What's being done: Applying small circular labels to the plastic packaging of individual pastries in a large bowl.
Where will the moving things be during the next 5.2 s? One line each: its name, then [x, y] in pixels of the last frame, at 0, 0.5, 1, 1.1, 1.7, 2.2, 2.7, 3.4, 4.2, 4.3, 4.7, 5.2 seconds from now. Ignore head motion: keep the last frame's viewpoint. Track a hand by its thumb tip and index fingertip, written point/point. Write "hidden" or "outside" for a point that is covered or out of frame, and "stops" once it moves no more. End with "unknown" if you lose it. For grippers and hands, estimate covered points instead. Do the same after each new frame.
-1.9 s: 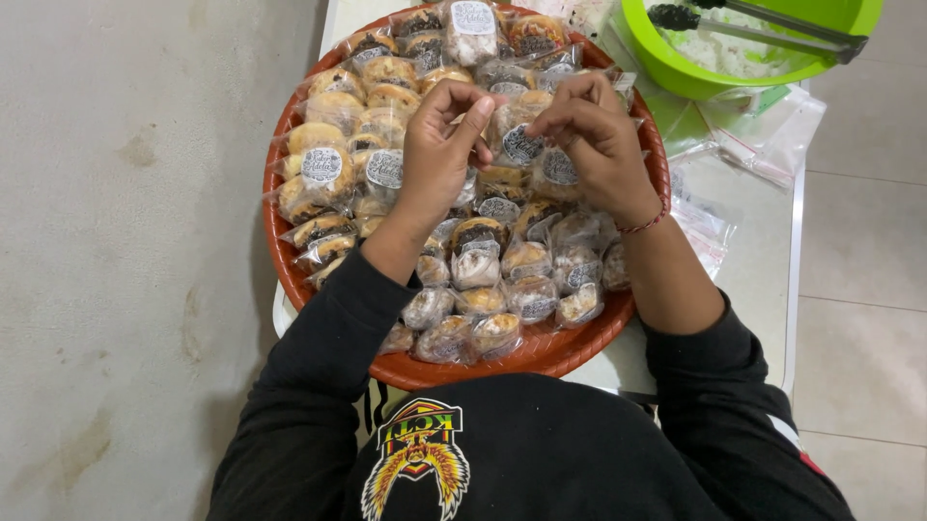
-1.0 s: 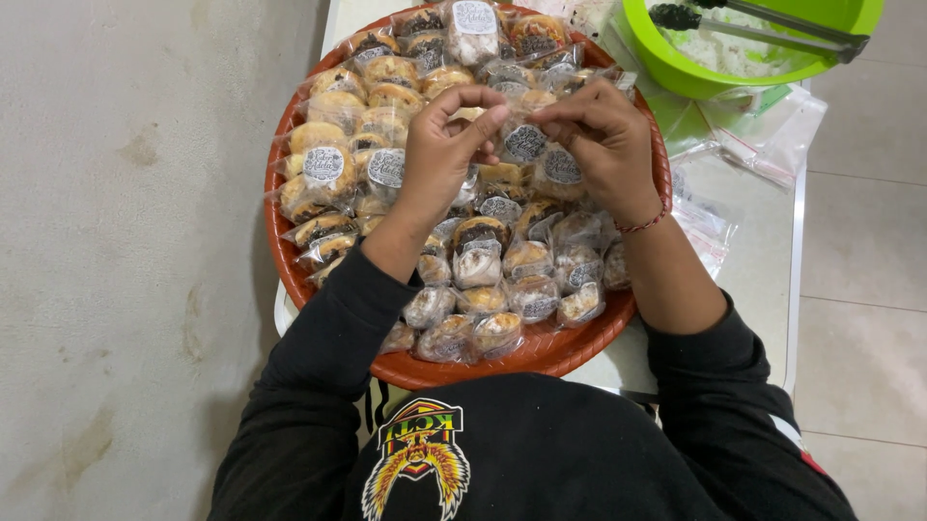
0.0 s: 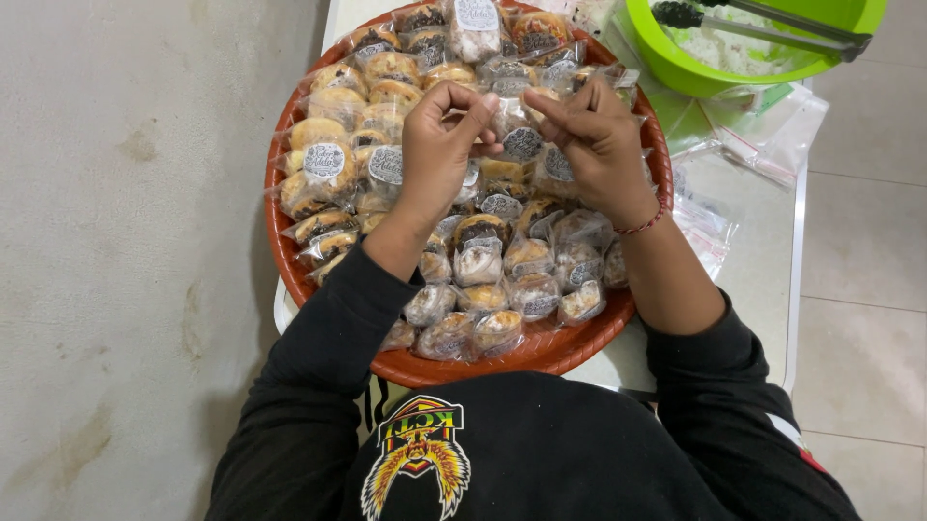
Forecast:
wrapped white sugared pastry with round label: [517, 133] [512, 133] [509, 134] [509, 134] [518, 134] [524, 138] [531, 137] [431, 24] [429, 55] stops
left hand: [494, 101]/[487, 115] [485, 99]/[472, 126] [478, 108]/[466, 134] [480, 111]/[468, 136] [484, 112]/[472, 132] [497, 102]/[479, 86] [532, 137]/[503, 134] [423, 5]/[395, 20] [523, 125]/[513, 114] [533, 147]/[523, 133] [527, 136]/[525, 104] [535, 123]/[546, 100]
right hand: [541, 122]/[532, 96] [536, 127]/[531, 93] [533, 128]/[527, 109] [533, 127]/[527, 113] [541, 115]/[553, 122] [549, 109]/[556, 118] [556, 107]/[560, 115] [662, 71]/[657, 85] [585, 122]/[618, 137] [568, 135]/[612, 149] [561, 140]/[584, 146] [553, 146]/[580, 145]

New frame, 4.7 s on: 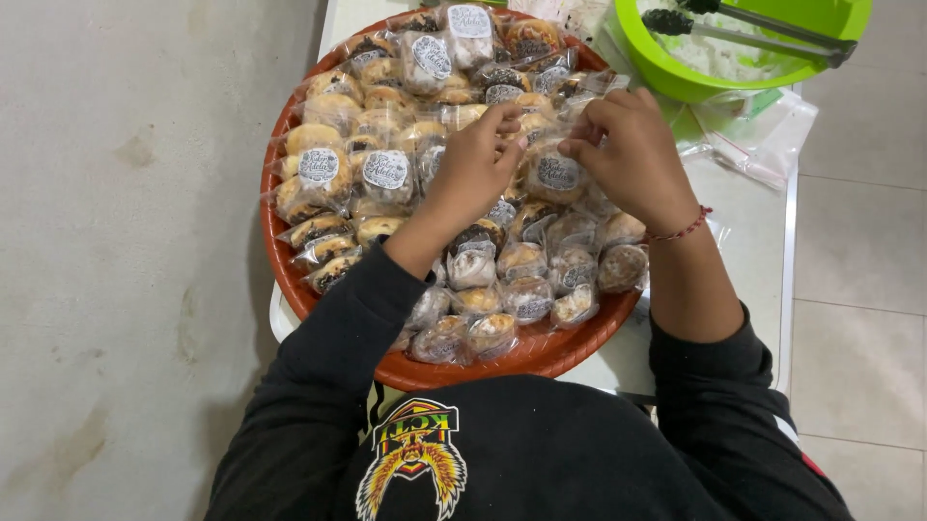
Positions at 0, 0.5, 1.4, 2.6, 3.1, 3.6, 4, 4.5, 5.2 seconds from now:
wrapped sugar-dusted golden pastry with round label: [555, 171] [544, 156] [537, 150] [523, 135] [524, 134] [535, 141] [535, 143] [529, 150] [536, 170]
left hand: [524, 141]/[522, 109] [532, 127]/[542, 105] [515, 114]/[517, 116] [493, 101]/[495, 107] [494, 102]/[496, 105] [503, 105]/[506, 109] [516, 108]/[513, 99] [520, 119]/[520, 117] [545, 148]/[543, 146]
right hand: [558, 145]/[581, 150] [549, 150]/[576, 149] [560, 133]/[597, 117] [575, 122]/[612, 41] [578, 128]/[627, 32] [534, 159]/[584, 38] [531, 160]/[569, 52] [579, 111]/[570, 69] [537, 152]/[547, 144]

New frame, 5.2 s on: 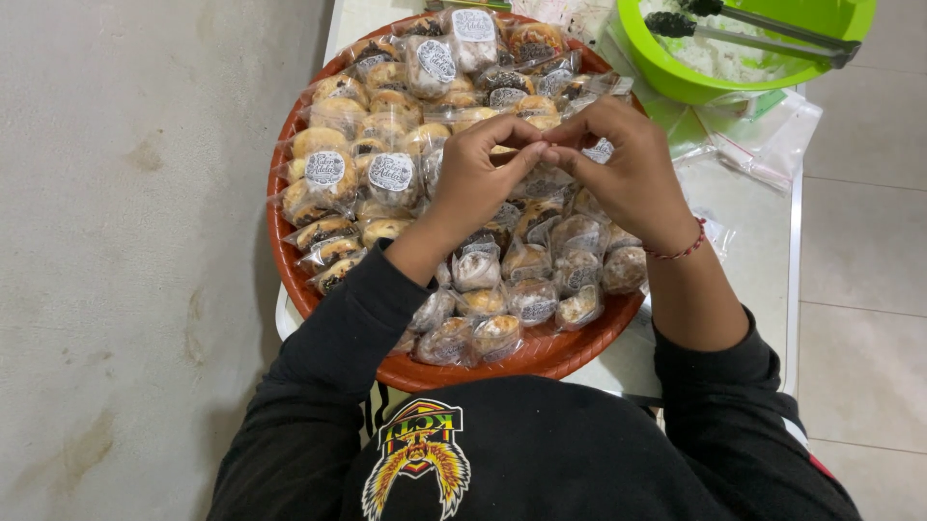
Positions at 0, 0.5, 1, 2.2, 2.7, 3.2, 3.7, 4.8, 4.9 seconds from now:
wrapped sugar-dusted golden pastry with round label: [539, 171] [541, 176] [533, 158] [521, 141] [522, 141] [522, 135] [526, 144] [531, 132] [531, 129]
left hand: [548, 150]/[547, 148] [553, 159]/[553, 156] [526, 126]/[526, 130] [500, 106]/[499, 104] [500, 105]/[500, 105] [490, 101]/[493, 100] [506, 106]/[505, 101] [504, 110]/[494, 117] [503, 110]/[493, 116]
right hand: [540, 154]/[550, 145] [564, 159]/[567, 158] [635, 135]/[628, 137] [746, 82]/[734, 79] [780, 46]/[777, 15] [566, 121]/[578, 108] [564, 126]/[570, 126] [571, 119]/[581, 123] [572, 119]/[581, 125]

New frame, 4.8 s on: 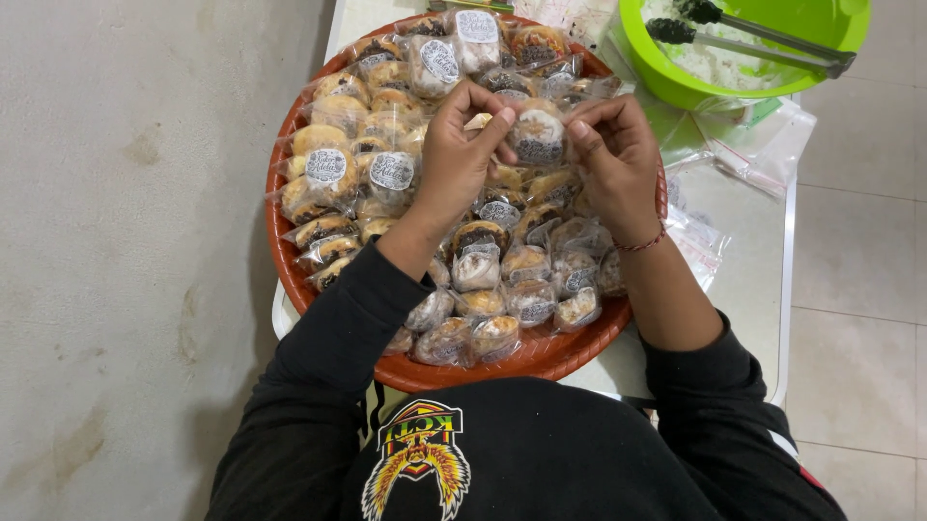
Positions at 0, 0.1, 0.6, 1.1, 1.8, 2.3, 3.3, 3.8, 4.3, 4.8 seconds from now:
wrapped sugar-dusted golden pastry with round label: [536, 135] [536, 132] [532, 136] [531, 136] [524, 140] [529, 133] [524, 138] [523, 138] [517, 133] [511, 101]
left hand: [509, 112]/[499, 118] [508, 112]/[498, 118] [513, 130]/[497, 100] [509, 116]/[494, 100] [501, 116]/[496, 113] [511, 118]/[517, 104] [520, 149]/[508, 120] [520, 147]/[496, 136] [524, 149]/[497, 123] [510, 123]/[493, 93]
right hand: [575, 123]/[585, 127] [576, 122]/[586, 128] [561, 128]/[584, 113] [566, 127]/[564, 136] [559, 133]/[547, 116] [563, 128]/[552, 105] [532, 155]/[542, 125] [534, 148]/[552, 136] [537, 141]/[555, 138] [563, 121]/[584, 142]

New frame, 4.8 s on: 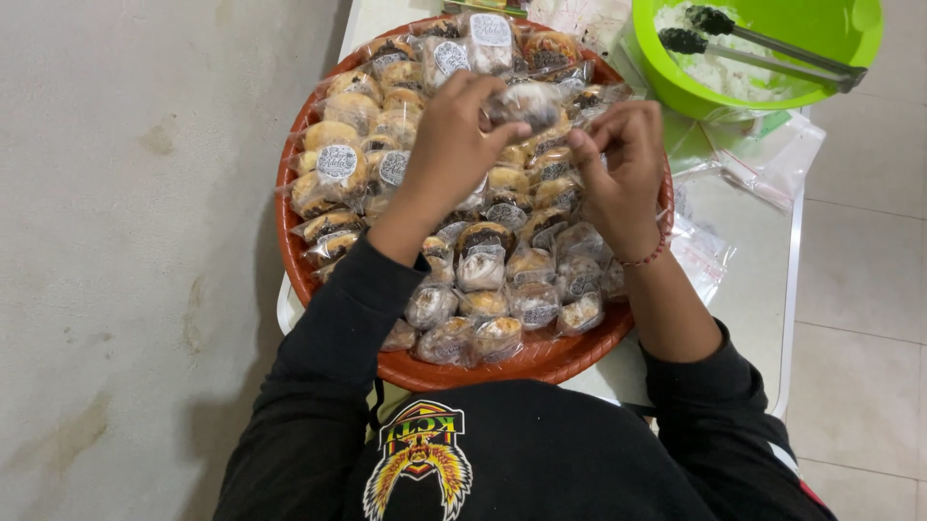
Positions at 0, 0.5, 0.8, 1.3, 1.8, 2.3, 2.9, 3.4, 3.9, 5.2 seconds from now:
wrapped sugar-dusted golden pastry with round label: [524, 107] [503, 72] stops
wrapped sugar-dusted brown pastry with round label: hidden [601, 150] [601, 150] [601, 150] [600, 152] [587, 155] [572, 156] [567, 163] [562, 160] [543, 157]
left hand: [522, 129]/[506, 99] [504, 70]/[478, 59] [512, 56]/[490, 1] [555, 159]/[548, 173] [555, 156]/[553, 162] [554, 155]/[552, 162] [553, 140]/[554, 137] [555, 145]/[552, 144] [531, 125]/[536, 119] [547, 140]/[545, 141]
right hand: [574, 129]/[595, 150] [723, 127]/[739, 153] [777, 134]/[792, 151] [655, 99]/[632, 77] [614, 120]/[643, 161] [581, 173]/[615, 138] [568, 182]/[621, 109] [558, 187]/[601, 120] [554, 184]/[602, 122] [593, 159]/[670, 40]

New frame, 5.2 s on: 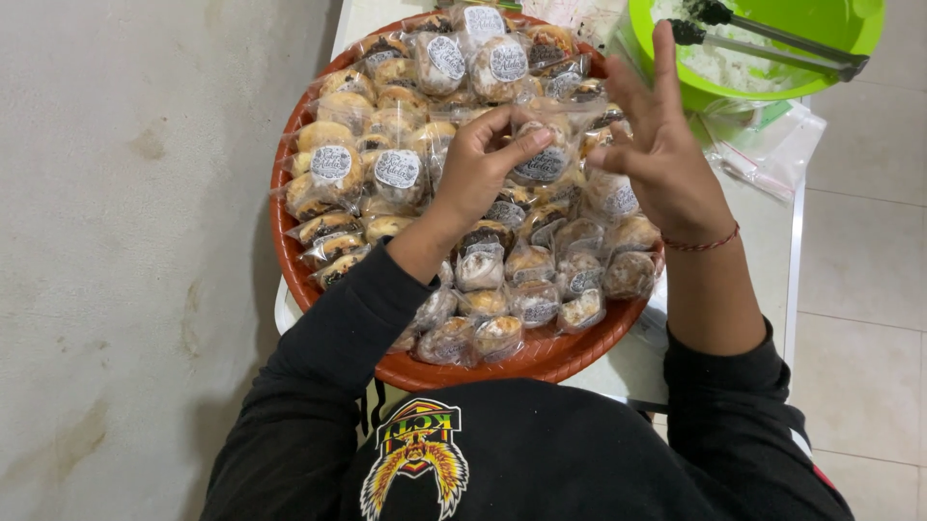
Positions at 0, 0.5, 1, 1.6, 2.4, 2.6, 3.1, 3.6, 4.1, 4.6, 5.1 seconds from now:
wrapped sugar-dusted brown pastry with round label: [540, 152] [545, 156] [542, 163] [546, 151] [539, 157] [537, 158] [541, 150] [541, 152] [544, 173] [554, 182] [554, 182]
left hand: [545, 134]/[542, 136] [557, 142]/[560, 125] [551, 135]/[549, 125] [537, 114]/[545, 108] [537, 112]/[544, 109] [536, 112]/[545, 109] [528, 125]/[530, 102] [522, 118]/[531, 113] [533, 137]/[541, 135] [552, 146]/[559, 147] [559, 151]/[562, 147]
right hand: [592, 153]/[669, 28] [551, 179]/[554, 119] [568, 149]/[557, 153] [578, 123]/[570, 138] [569, 125]/[573, 165] [566, 131]/[575, 164] [577, 124]/[563, 137] [580, 129]/[564, 130] [625, 102]/[574, 114] [556, 117]/[553, 133] [552, 144]/[555, 145]

